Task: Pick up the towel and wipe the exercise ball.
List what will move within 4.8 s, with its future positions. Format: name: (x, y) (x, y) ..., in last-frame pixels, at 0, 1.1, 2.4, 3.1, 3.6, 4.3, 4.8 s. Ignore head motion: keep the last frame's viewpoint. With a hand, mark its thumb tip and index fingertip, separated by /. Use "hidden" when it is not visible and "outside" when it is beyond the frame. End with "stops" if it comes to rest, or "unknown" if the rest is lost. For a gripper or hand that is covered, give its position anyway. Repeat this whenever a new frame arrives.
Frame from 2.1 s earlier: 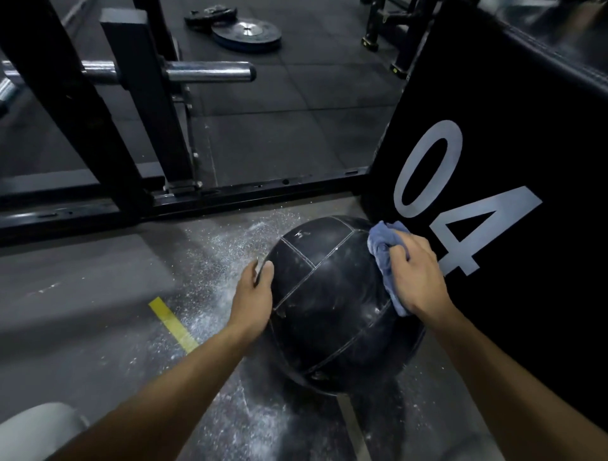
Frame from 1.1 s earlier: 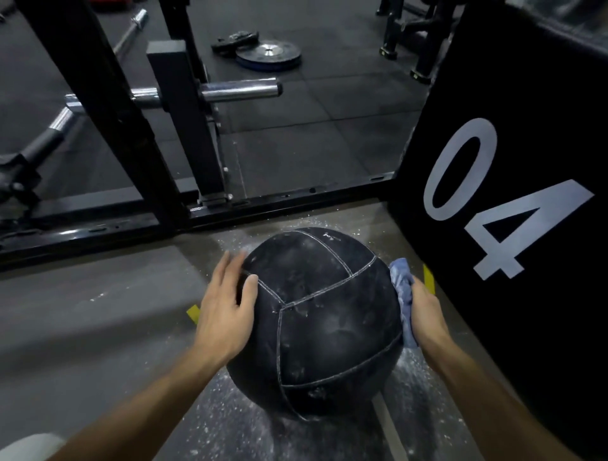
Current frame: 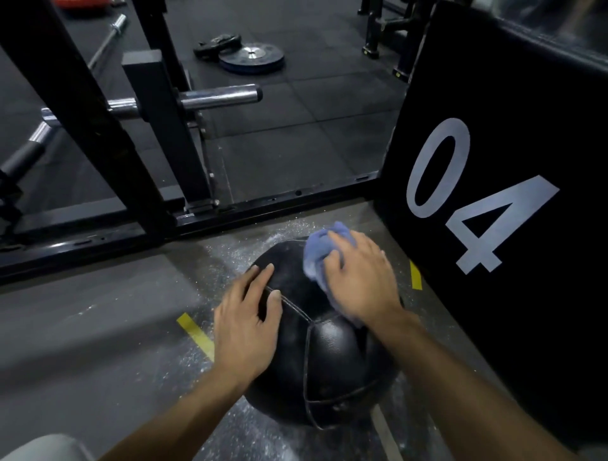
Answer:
black medicine ball: (318, 333) (333, 337) (303, 323) (309, 318) (323, 314) (338, 316) (350, 332)
blue towel: (325, 259) (360, 257) (386, 281) (358, 280) (345, 258) (341, 307) (386, 264)
left hand: (274, 291)/(269, 265) (293, 296)/(288, 270) (222, 284)/(217, 276) (261, 265)/(244, 256) (282, 257)/(262, 250) (312, 275)/(303, 249) (332, 306)/(324, 278)
right hand: (336, 256)/(330, 241) (347, 235)/(347, 250) (389, 268)/(387, 279) (375, 288)/(351, 257) (354, 253)/(342, 233) (332, 343)/(328, 293) (391, 244)/(374, 256)

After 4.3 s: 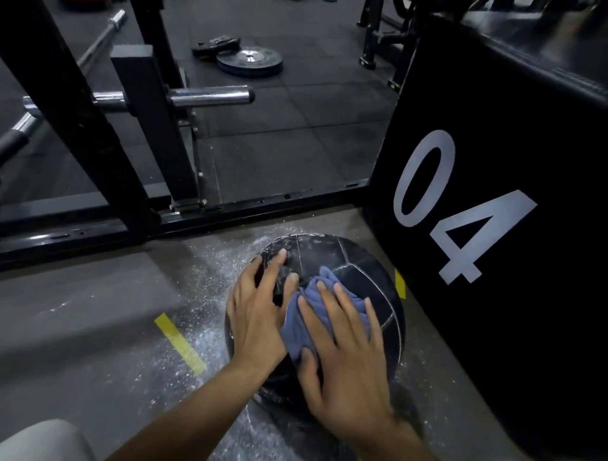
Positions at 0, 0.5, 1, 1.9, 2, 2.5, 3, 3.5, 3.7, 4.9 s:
black medicine ball: (315, 321) (326, 338) (335, 366) (310, 323) (308, 331) (321, 325) (326, 333) (332, 332) (332, 331) (336, 328)
blue towel: (318, 312) (367, 271) (390, 316) (291, 245) (283, 256) (315, 243) (311, 236) (287, 335) (300, 293) (391, 297)
left hand: (291, 278)/(284, 252) (308, 311)/(303, 281) (243, 321)/(277, 347) (238, 286)/(235, 270) (236, 290)/(233, 274) (251, 289)/(243, 273) (259, 295)/(247, 276) (266, 290)/(259, 274) (269, 284)/(260, 268) (261, 296)/(296, 316)
right hand: (306, 348)/(306, 297) (372, 250)/(356, 261) (399, 296)/(379, 285) (296, 239)/(291, 234) (285, 261)/(279, 244) (316, 224)/(312, 228) (299, 213)/(301, 213) (293, 378)/(275, 338) (310, 301)/(300, 268) (396, 301)/(400, 265)

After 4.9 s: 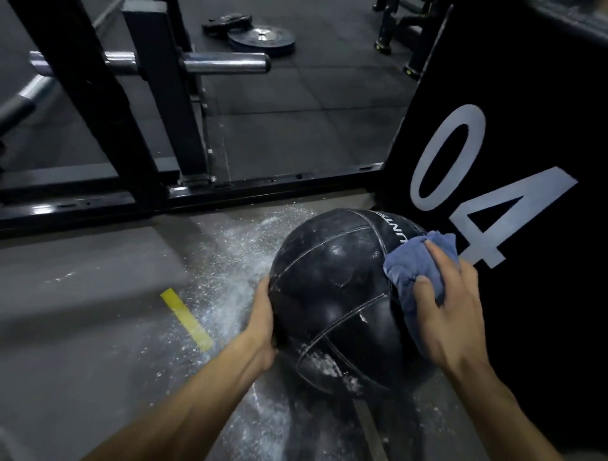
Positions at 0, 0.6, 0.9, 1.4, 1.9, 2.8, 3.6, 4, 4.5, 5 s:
black medicine ball: (355, 304) (341, 287) (337, 276) (334, 273) (341, 272) (342, 272) (343, 279) (341, 279) (343, 285) (348, 286)
blue towel: (416, 274) (410, 248) (381, 223) (353, 242) (342, 230) (374, 257) (406, 328) (382, 256) (404, 245) (339, 280)
left hand: (276, 269)/(311, 292) (313, 238)/(298, 204) (316, 219)/(306, 197) (310, 218)/(300, 198) (312, 220)/(302, 201) (324, 220)/(309, 202) (312, 233)/(301, 211) (311, 239)/(299, 217) (321, 219)/(317, 218) (326, 228)/(329, 215)
right hand: (423, 276)/(426, 241) (418, 237)/(401, 245) (396, 221)/(379, 209) (353, 262)/(360, 217) (340, 254)/(339, 216) (364, 283)/(372, 240) (414, 320)/(420, 303) (349, 277)/(351, 236) (397, 249)/(410, 224) (338, 304)/(335, 259)

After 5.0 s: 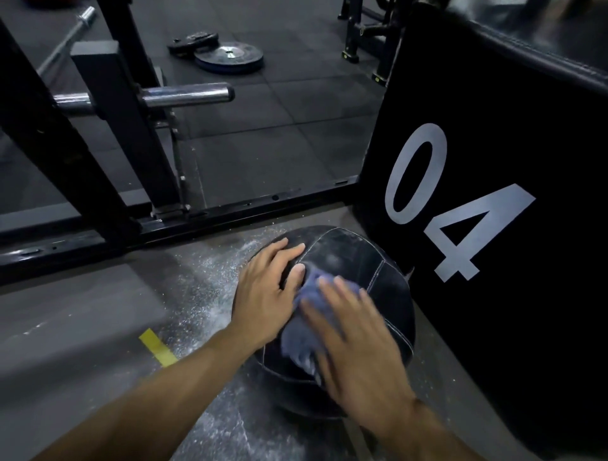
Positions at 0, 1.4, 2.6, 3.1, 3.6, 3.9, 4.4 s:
black medicine ball: (325, 321) (347, 366) (288, 361) (296, 349) (309, 361) (303, 357) (314, 340)
blue towel: (313, 318) (346, 293) (376, 313) (279, 322) (371, 283) (282, 269) (347, 286)
left hand: (298, 265)/(301, 248) (336, 350)/(337, 322) (217, 293)/(217, 275) (232, 291)/(232, 273) (261, 297)/(258, 268) (260, 289)/(266, 268) (234, 300)/(253, 314)
right hand: (315, 344)/(308, 297) (345, 303)/(328, 280) (376, 296)/(362, 298) (247, 368)/(254, 311) (361, 272)/(365, 288) (278, 270)/(279, 265) (352, 288)/(341, 264)

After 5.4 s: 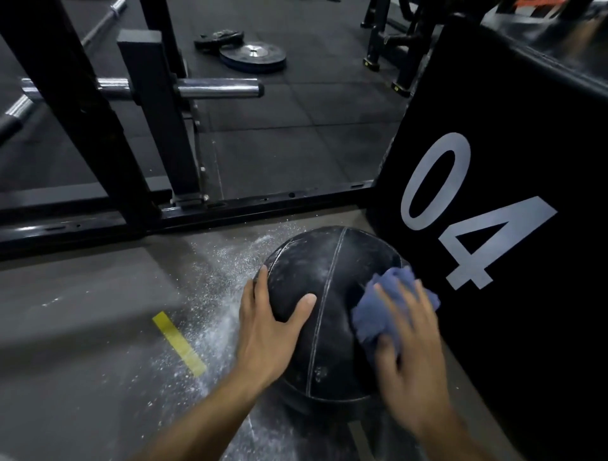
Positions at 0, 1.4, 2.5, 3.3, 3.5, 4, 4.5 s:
black medicine ball: (334, 318) (336, 323) (276, 335) (288, 327) (292, 329) (297, 333) (302, 334)
blue towel: (389, 306) (366, 248) (355, 275) (309, 315) (312, 325) (352, 263) (300, 320)
left hand: (311, 298)/(263, 263) (318, 303)/(278, 271) (176, 283)/(199, 307) (243, 266)/(230, 251) (258, 275)/(238, 260) (273, 280)/(248, 265) (266, 280)/(245, 270)
right hand: (383, 327)/(376, 281) (365, 232)/(351, 234) (356, 268)/(338, 262) (295, 353)/(298, 295) (296, 359)/(304, 299) (352, 236)/(349, 245) (286, 368)/(281, 311)

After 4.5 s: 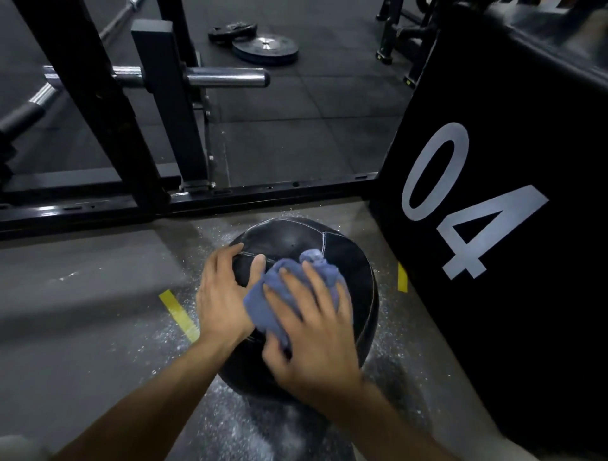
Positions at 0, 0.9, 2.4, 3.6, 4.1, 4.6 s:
black medicine ball: (293, 308) (311, 320) (264, 319) (285, 339) (283, 339) (286, 343)
blue towel: (290, 293) (326, 294) (343, 266) (355, 275) (287, 291) (300, 247)
left hand: (260, 255)/(242, 247) (258, 261)/(256, 254) (230, 241)/(223, 228) (274, 288)/(258, 257) (249, 289)/(244, 262) (262, 306)/(256, 272)
right hand: (275, 335)/(273, 284) (315, 316)/(314, 277) (349, 263)/(338, 249) (340, 255)/(334, 270) (279, 324)/(277, 276) (303, 242)/(292, 240)

